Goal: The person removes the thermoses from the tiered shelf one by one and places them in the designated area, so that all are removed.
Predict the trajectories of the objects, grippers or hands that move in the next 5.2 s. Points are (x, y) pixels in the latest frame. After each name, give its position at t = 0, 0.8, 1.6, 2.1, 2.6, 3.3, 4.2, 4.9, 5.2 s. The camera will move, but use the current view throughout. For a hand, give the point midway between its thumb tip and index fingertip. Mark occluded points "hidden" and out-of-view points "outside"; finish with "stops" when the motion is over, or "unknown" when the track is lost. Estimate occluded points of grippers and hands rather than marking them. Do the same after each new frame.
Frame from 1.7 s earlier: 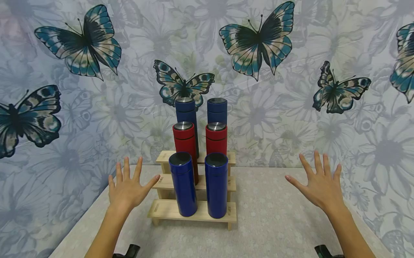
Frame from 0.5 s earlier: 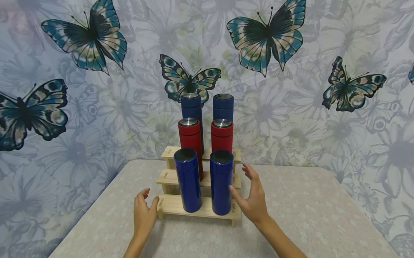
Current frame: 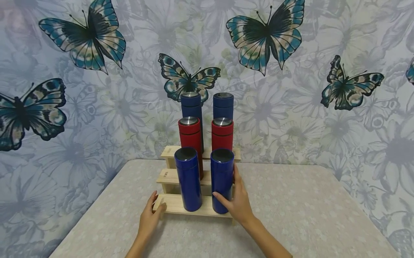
glossy blue thermos: (222, 181) (248, 186) (262, 162) stops
glossy blue thermos: (189, 180) (189, 180) (189, 180) (189, 180) (189, 180) (188, 180) (211, 177) (293, 159) (294, 164)
right hand: (220, 180) (249, 184) (259, 159) (259, 163) (259, 167) (190, 179) (213, 180) (291, 161) (293, 163)

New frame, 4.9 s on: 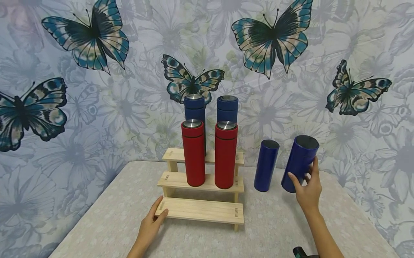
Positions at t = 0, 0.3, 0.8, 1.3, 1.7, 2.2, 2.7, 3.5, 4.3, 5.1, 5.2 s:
red thermos with silver lid: (225, 156) (225, 156) (225, 156) (225, 156) (225, 156) (225, 156) (222, 156) (229, 168) (287, 174) (310, 183) (310, 184)
right hand: (296, 166) (297, 168) (295, 167) (296, 178) (281, 168) (233, 160) (222, 158) (229, 170) (284, 177) (308, 182) (307, 183)

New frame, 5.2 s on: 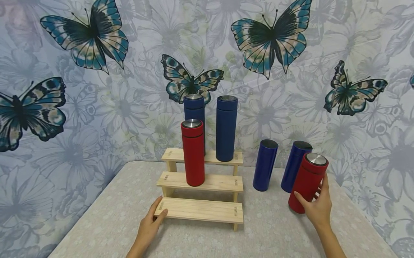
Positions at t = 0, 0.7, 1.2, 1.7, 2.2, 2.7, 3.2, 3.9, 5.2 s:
red thermos with silver lid: (193, 153) (193, 153) (193, 153) (193, 153) (193, 153) (193, 153) (193, 153) (202, 158) (274, 182)
right hand: (305, 183) (305, 185) (305, 185) (314, 182) (285, 181) (227, 172) (196, 154) (199, 159) (271, 182)

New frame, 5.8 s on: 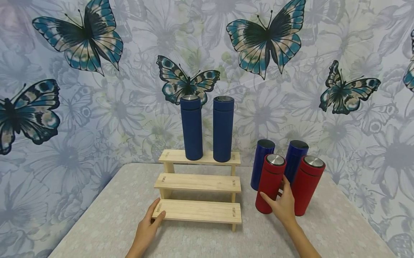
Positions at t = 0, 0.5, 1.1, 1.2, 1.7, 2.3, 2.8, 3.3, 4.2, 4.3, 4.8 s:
matte navy thermos with dark lid: (223, 129) (223, 129) (223, 129) (223, 129) (223, 129) (223, 130) (225, 136) (231, 162) (295, 210) (304, 213) (319, 216)
right hand: (266, 183) (270, 183) (252, 173) (245, 171) (226, 143) (220, 130) (221, 139) (228, 167) (290, 212) (297, 214) (315, 216)

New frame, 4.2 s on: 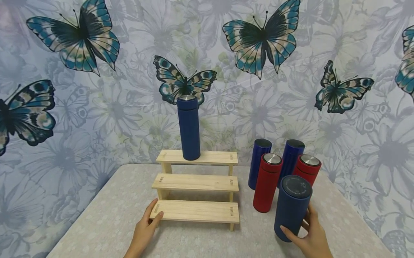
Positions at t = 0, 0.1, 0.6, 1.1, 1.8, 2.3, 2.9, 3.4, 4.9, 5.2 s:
matte navy thermos with dark lid: (292, 209) (300, 211) (315, 214) (317, 213) stops
matte navy thermos with silver lid: (189, 128) (189, 128) (189, 128) (189, 128) (189, 128) (189, 128) (189, 128) (189, 128) (201, 155) (223, 177)
right hand: (286, 210) (294, 212) (311, 214) (312, 213) (319, 208) (298, 201) (217, 176) (196, 144) (201, 159) (223, 182)

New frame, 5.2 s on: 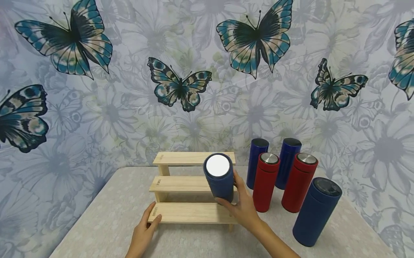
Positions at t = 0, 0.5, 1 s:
matte navy thermos with silver lid: (220, 178) (266, 193) (270, 207)
right hand: (220, 184) (263, 196) (269, 206)

